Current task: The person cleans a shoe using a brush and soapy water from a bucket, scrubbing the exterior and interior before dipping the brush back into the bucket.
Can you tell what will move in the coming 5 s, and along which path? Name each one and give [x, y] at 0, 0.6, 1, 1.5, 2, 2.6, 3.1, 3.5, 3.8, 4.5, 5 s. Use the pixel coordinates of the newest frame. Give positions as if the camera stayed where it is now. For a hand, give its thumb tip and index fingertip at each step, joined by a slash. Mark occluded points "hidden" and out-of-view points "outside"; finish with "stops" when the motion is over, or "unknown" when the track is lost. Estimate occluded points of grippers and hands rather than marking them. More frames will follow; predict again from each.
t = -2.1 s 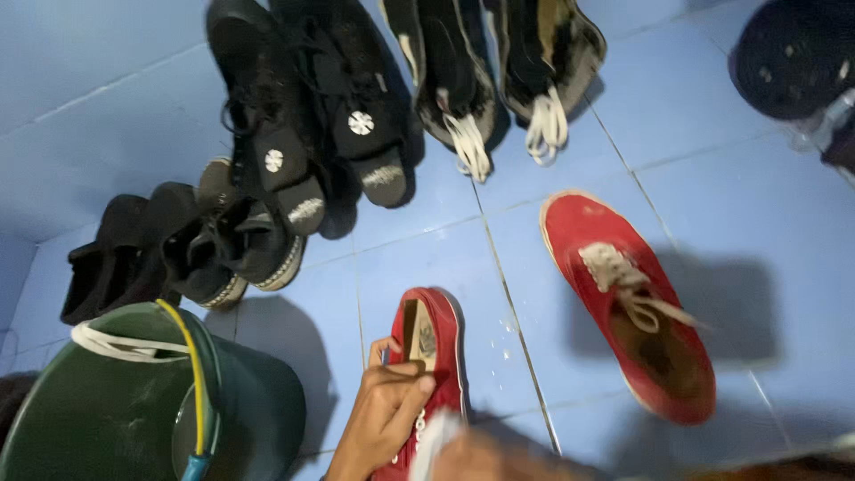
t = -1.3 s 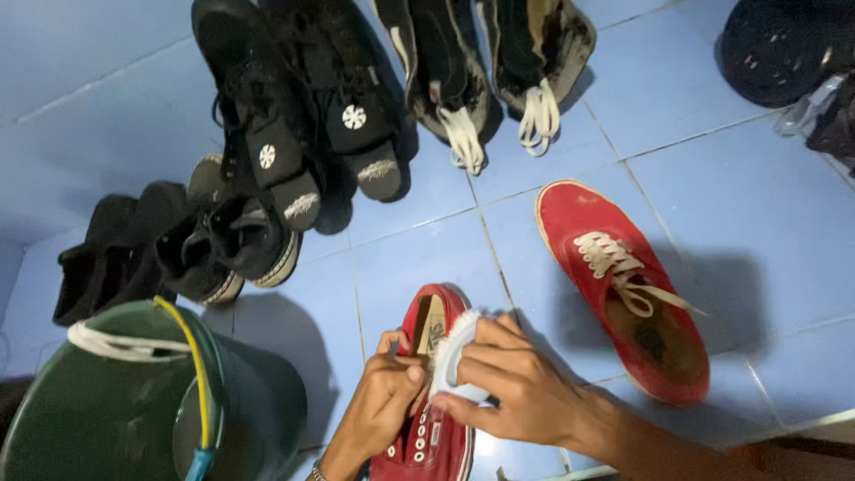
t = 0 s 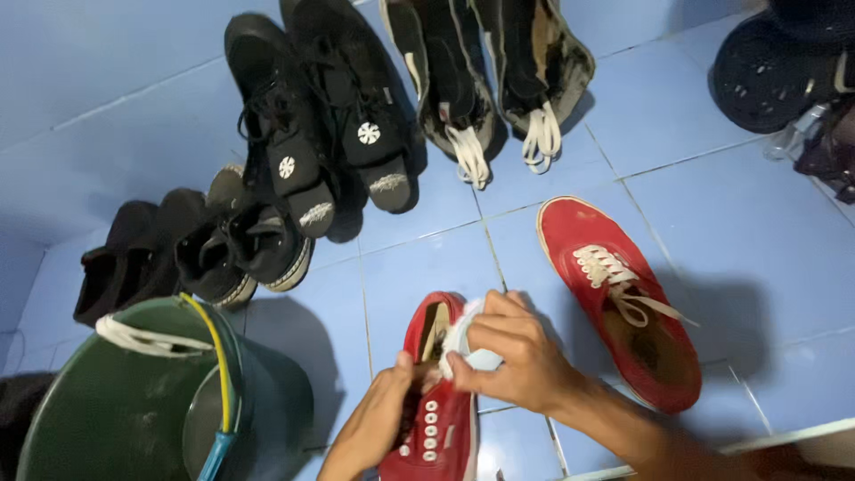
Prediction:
red sneaker without laces: [433, 404] [433, 395] [444, 400] [446, 400] [452, 403] [452, 406] [449, 406] [452, 395] [448, 410] stops
white scrub brush: [468, 342] [441, 419] [464, 356] [457, 391] [504, 366] [476, 389] [460, 392] [446, 420] [462, 381] [467, 373] [463, 422]
left hand: [408, 359]/[446, 410] [416, 355]/[463, 397] [427, 358]/[430, 407] [435, 359]/[428, 409] [436, 359]/[454, 420] [464, 463]/[463, 431] [465, 453]/[462, 428] [461, 444]/[454, 432] [453, 454]/[451, 449] [458, 457]/[460, 414] [456, 465]/[456, 424]
right hand: [445, 403]/[469, 385] [432, 443]/[459, 438] [450, 371]/[482, 386] [467, 401]/[482, 410] [496, 351]/[517, 365] [481, 383]/[495, 376] [462, 421]/[486, 398] [450, 425]/[492, 381] [449, 427]/[489, 392] [455, 420]/[487, 395] [467, 423]/[478, 389]

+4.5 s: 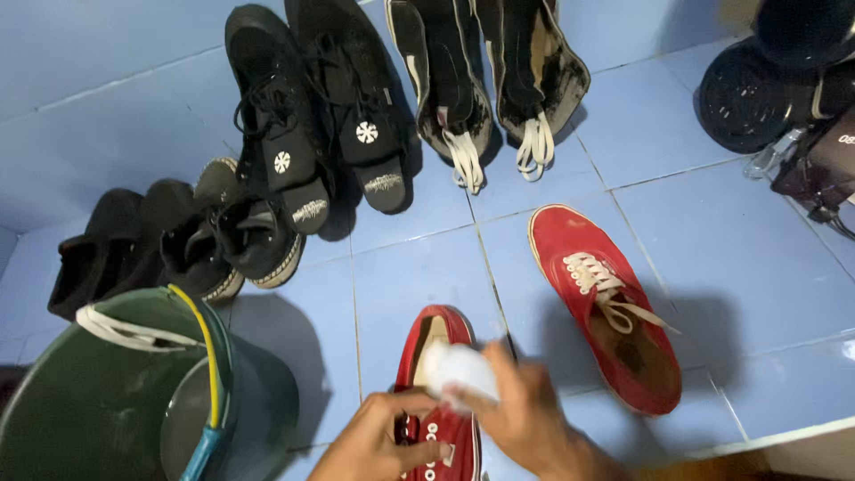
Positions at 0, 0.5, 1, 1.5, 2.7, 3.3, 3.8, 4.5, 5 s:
red sneaker without laces: [436, 409] [439, 412] [436, 410] [433, 408] [436, 420] [433, 422] [441, 420] [431, 435] [414, 457]
white scrub brush: [460, 374] [455, 422] [449, 444] [442, 444] [458, 419] [460, 420] [474, 382] [511, 477] [511, 477]
left hand: [448, 457]/[451, 415] [447, 463]/[448, 424] [453, 467]/[466, 446] [437, 470]/[463, 417] [438, 476]/[459, 455] outside/[461, 455] [451, 480]/[472, 461] [382, 455]/[377, 430] outside/[369, 440]
right hand: [446, 420]/[478, 397] [458, 423]/[470, 390] [463, 440]/[468, 449] [450, 423]/[478, 399] [463, 458]/[461, 424] [444, 463]/[474, 441] [465, 432]/[477, 398] [475, 450]/[438, 405] [448, 463]/[475, 454]

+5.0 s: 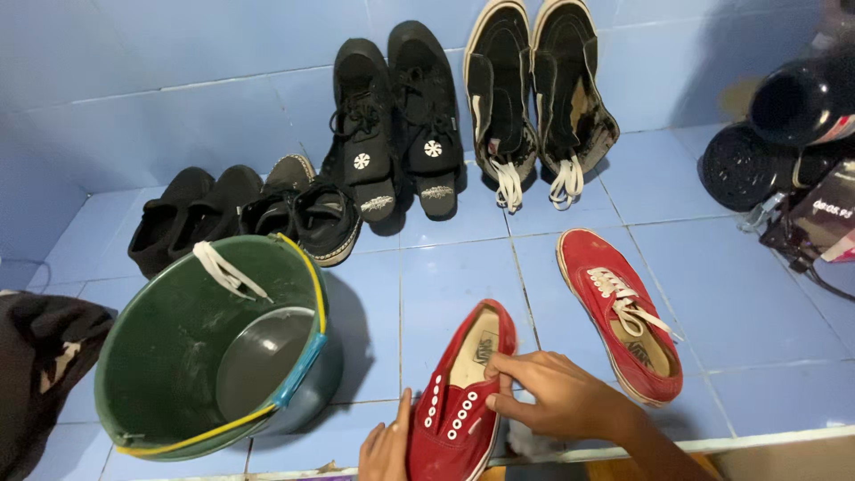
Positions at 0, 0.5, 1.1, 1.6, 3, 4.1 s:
red sneaker without laces: [461, 398] [466, 388] [460, 380] [460, 373] [421, 334] [421, 334]
white scrub brush: [529, 438] hidden hidden hidden [242, 279] [254, 346]
green bucket with yellow handle: [218, 345] [218, 345] [218, 345] [218, 345] [218, 345] [261, 338]
left hand: [416, 446]/[406, 399] [408, 407]/[370, 370] [474, 404]/[415, 328] [426, 385]/[434, 371] [157, 476]/[150, 415] [164, 433]/[198, 433]
right hand: [489, 406]/[511, 403] [502, 469]/[495, 396] [482, 394]/[512, 380] [498, 387]/[515, 394] [241, 312]/[218, 262] [250, 348]/[255, 338]

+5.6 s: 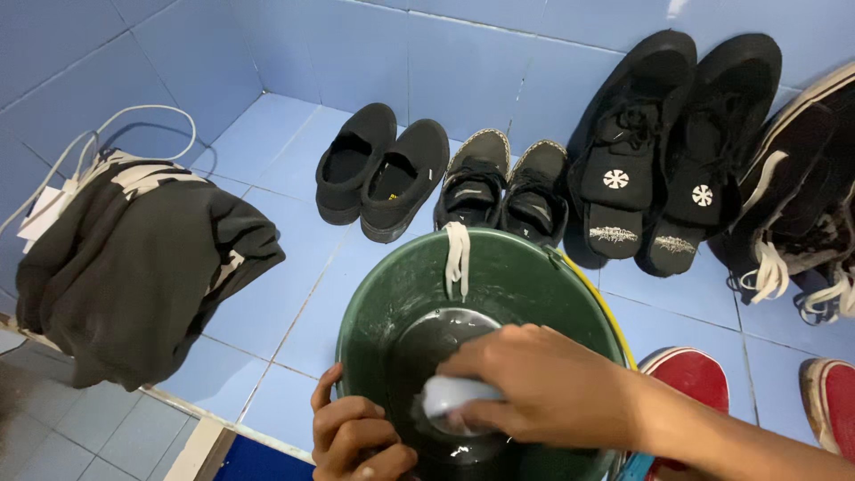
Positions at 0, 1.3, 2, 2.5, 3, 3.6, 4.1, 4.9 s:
red sneaker without laces: [681, 421] [681, 421] [681, 421] [681, 421] [681, 421] [618, 439] [662, 463] [664, 464]
white scrub brush: [458, 400] [467, 418] [458, 404] [501, 368] outside outside outside outside
green bucket with yellow handle: [484, 371] [491, 380] [492, 385] [484, 379] [467, 367] stops
left hand: [397, 437]/[416, 462] outside/[418, 461] outside/[417, 464] outside/[415, 455] unknown
right hand: [456, 438]/[451, 406] [456, 440]/[466, 430] [463, 445]/[463, 421] [526, 390]/[503, 358] outside outside outside outside

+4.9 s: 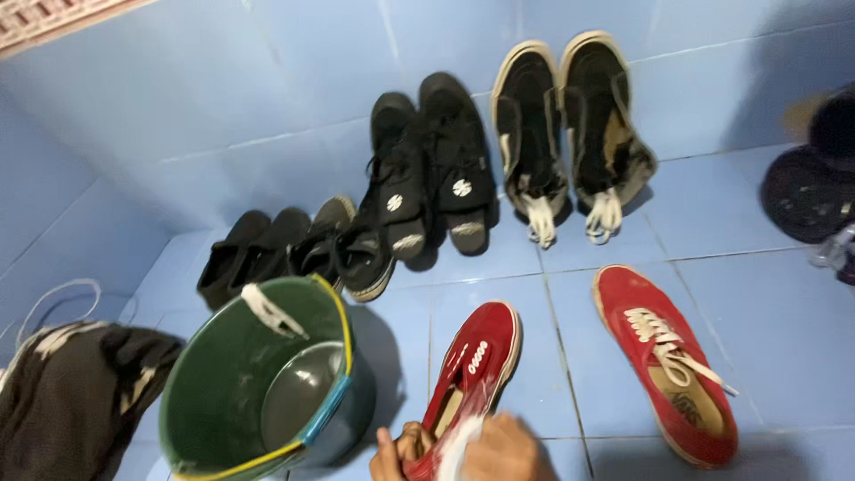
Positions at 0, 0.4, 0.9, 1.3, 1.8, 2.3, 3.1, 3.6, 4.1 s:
red sneaker without laces: [468, 394] [466, 392] [470, 386] [463, 394] [458, 388] [429, 411] [480, 396] [481, 408] [484, 407]
white scrub brush: [458, 448] [470, 426] [468, 423] [473, 431] [416, 463] [437, 352] [537, 332] [541, 432] [535, 373]
left hand: [393, 439]/[418, 456] [405, 433]/[389, 428] [412, 442]/[437, 471] [419, 438]/[402, 415] [448, 468]/[419, 428] [458, 460]/[428, 425] [428, 411]/[388, 379] [478, 383]/[485, 323] [500, 443]/[493, 422]
right hand: [461, 458]/[487, 468] [470, 436]/[493, 443] [463, 440]/[489, 433] [462, 442]/[479, 435] [403, 451]/[418, 443] [416, 367]/[445, 362] [513, 356]/[533, 352] [538, 467]/[547, 445] [514, 413]/[537, 409]

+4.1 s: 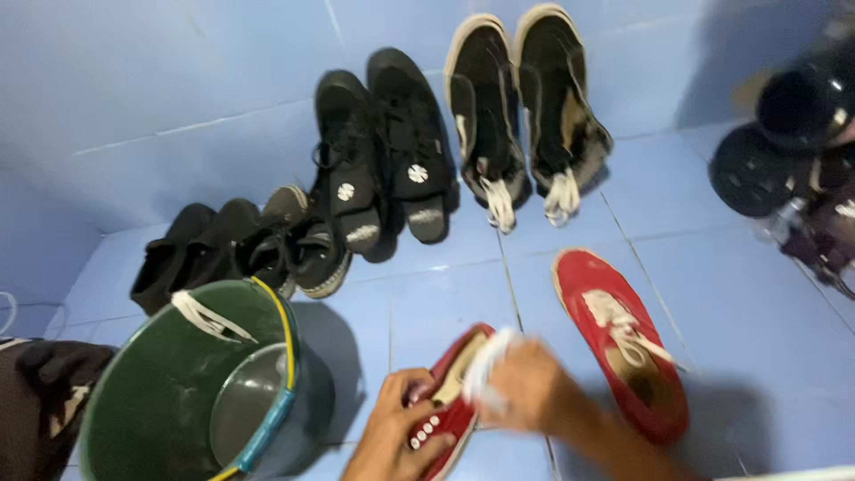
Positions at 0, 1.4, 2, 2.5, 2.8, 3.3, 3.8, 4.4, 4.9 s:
red sneaker without laces: [441, 408] [429, 414] [432, 416] [437, 412] [444, 410] [419, 409] [444, 412] [459, 418] [443, 405]
white scrub brush: [489, 370] [503, 351] [481, 394] [493, 365] [452, 409] [544, 386] [581, 420] [510, 453] [550, 431]
left hand: [458, 444]/[451, 422] [440, 457]/[422, 448] [445, 451]/[431, 438] [446, 458]/[430, 445] [453, 457]/[447, 439] [409, 440]/[428, 426] [531, 439]/[504, 445] [529, 475]/[525, 466] [507, 478]/[508, 458]
right hand: [469, 414]/[492, 407] [464, 401]/[483, 390] [474, 421]/[484, 428] [464, 408]/[475, 406] [433, 433]/[452, 429] [546, 384]/[571, 413] [586, 432]/[607, 457] [537, 441]/[546, 442] [536, 450]/[567, 465]

